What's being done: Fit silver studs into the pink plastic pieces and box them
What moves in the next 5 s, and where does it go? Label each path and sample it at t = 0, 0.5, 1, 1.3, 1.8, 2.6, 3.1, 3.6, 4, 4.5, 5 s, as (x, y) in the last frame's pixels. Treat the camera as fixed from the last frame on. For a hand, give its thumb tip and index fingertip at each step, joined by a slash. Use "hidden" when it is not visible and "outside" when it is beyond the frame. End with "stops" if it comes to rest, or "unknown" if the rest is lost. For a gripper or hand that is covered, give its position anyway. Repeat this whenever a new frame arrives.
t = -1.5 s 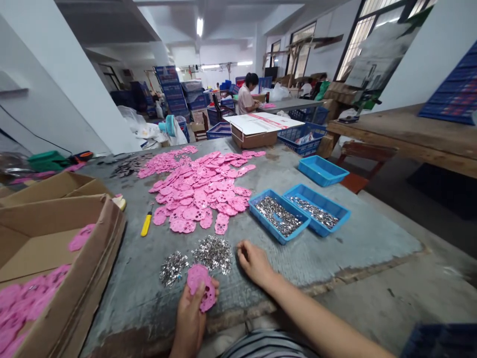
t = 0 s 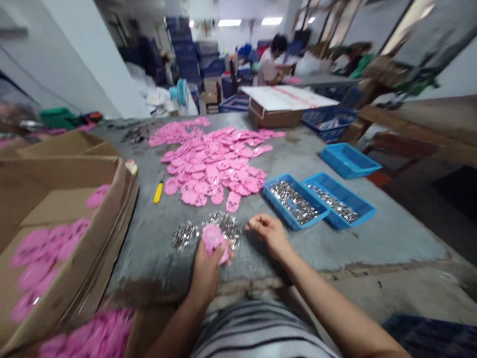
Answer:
pink plastic piece: (215, 242) (224, 236) (221, 234) (223, 237) (221, 241) (222, 244) (223, 243) (221, 241) (217, 239) (215, 244) (204, 247)
left hand: (231, 242)/(222, 239) (241, 239)/(230, 233) (237, 245)/(225, 234) (225, 237)/(227, 229) (232, 252)/(221, 227) (233, 257)/(221, 233) (234, 256)/(222, 233) (231, 250)/(222, 227) (229, 244)/(218, 225) (221, 248)/(211, 235) (208, 248)/(203, 237)
right hand: (247, 221)/(249, 229) (236, 238)/(238, 239) (232, 242)/(241, 245) (236, 232)/(242, 238) (234, 233)/(239, 241) (229, 238)/(234, 245) (228, 237)/(234, 244) stops

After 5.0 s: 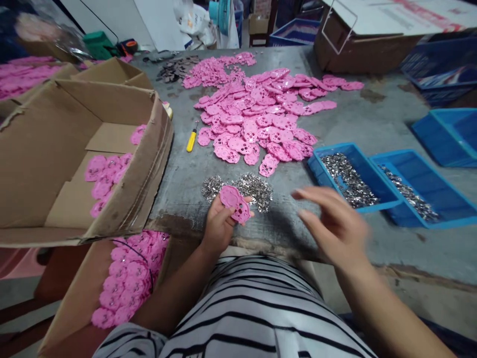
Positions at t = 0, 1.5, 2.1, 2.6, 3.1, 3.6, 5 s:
pink plastic piece: (235, 204) (239, 211) (240, 211) (259, 197) (257, 200) (253, 196) (261, 202)
blue tray of silver studs: (351, 178) (342, 175) (346, 181) stops
left hand: (239, 206)/(235, 194) (242, 213)/(240, 205) (243, 212)/(241, 204) (276, 208)/(265, 196) (278, 211)/(264, 200) (273, 206)/(261, 198) (263, 201)/(265, 188)
right hand: (289, 207)/(287, 198) (347, 178)/(346, 177) (335, 187)/(330, 187) (283, 199)/(285, 197) (273, 211)/(275, 210) (272, 206)/(274, 208) (270, 205)/(272, 213)

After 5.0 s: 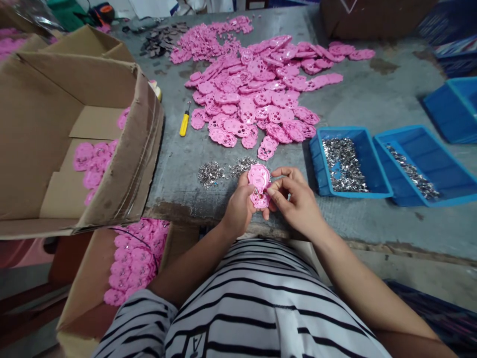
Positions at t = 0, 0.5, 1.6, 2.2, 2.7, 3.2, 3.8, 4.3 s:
left hand: (261, 184)/(263, 172) (263, 187)/(264, 168) (271, 197)/(264, 181) (267, 198)/(262, 182) (268, 199)/(262, 183) (279, 195)/(265, 180) (271, 192)/(256, 181) (275, 195)/(258, 185)
right hand: (269, 188)/(271, 197) (269, 188)/(270, 197) (331, 167)/(332, 170) (347, 158)/(340, 155) (343, 161)/(349, 158) (280, 189)/(286, 185) (277, 187)/(266, 186) (274, 194)/(263, 191)

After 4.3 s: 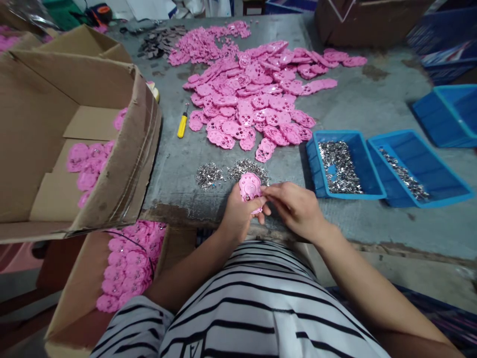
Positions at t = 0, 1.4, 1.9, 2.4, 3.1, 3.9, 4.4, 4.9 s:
pink plastic piece: (250, 190) (247, 185) (247, 185) (259, 199) (258, 202) stops
blue tray of silver studs: (415, 168) (415, 168) (415, 168) (405, 167) (407, 182) stops
left hand: (273, 196)/(256, 186) (235, 189)/(255, 176) (229, 189)/(253, 174) (242, 190)/(265, 198) (245, 195)/(264, 203) (244, 196)/(263, 202) (245, 195)/(263, 202) (250, 196)/(262, 201)
right hand: (273, 196)/(261, 192) (258, 188)/(264, 198) (326, 146)/(333, 143) (418, 163)/(415, 161) (378, 181)/(373, 183) (386, 180)/(381, 184) (398, 183)/(384, 182) (400, 172)/(394, 176)

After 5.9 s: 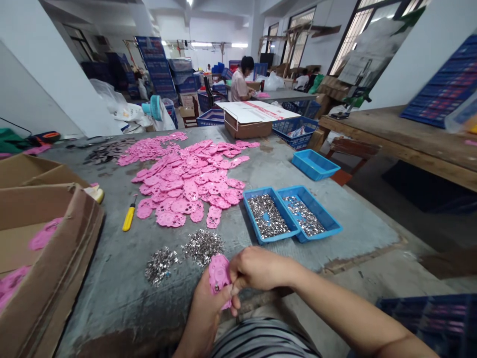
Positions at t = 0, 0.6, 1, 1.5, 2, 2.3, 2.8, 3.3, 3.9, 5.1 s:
pink plastic piece: (219, 277) (218, 277) (217, 275) (209, 274) (207, 270) (211, 269) (216, 272) (218, 272) (216, 269) outside
left hand: (241, 282)/(228, 271) (236, 281)/(225, 273) (234, 282)/(222, 268) (226, 276)/(214, 269) (211, 267)/(212, 256) (203, 262)/(210, 243) (209, 262)/(217, 243) (210, 264)/(211, 243) (223, 274)/(213, 247) outside
right hand: (235, 288)/(233, 288) (230, 291)/(238, 287) (222, 290)/(238, 287) (217, 277)/(228, 279) (216, 263)/(225, 272) (217, 266)/(224, 273) (219, 269)/(228, 276) (220, 269)/(228, 275) (217, 268)/(219, 274) unknown

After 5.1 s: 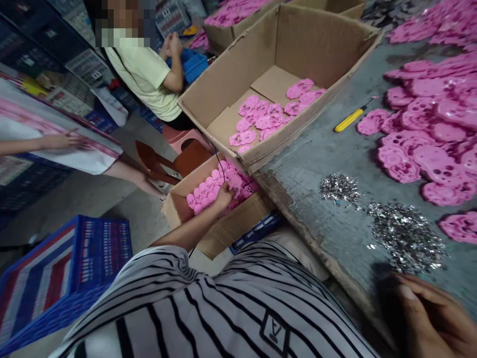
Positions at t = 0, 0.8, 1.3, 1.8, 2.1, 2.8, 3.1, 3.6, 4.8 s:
pink plastic piece: (458, 227) (458, 227) (461, 227) outside (402, 271) (372, 260) (407, 260) (401, 253) (420, 273)
left hand: (239, 186)/(236, 183) (249, 190)/(249, 188) (251, 189)/(250, 189) (262, 213)/(264, 211) (401, 271)/(395, 265) (418, 286)/(395, 265) (458, 311)/(430, 275) (444, 301)/(422, 273) outside/(466, 276)

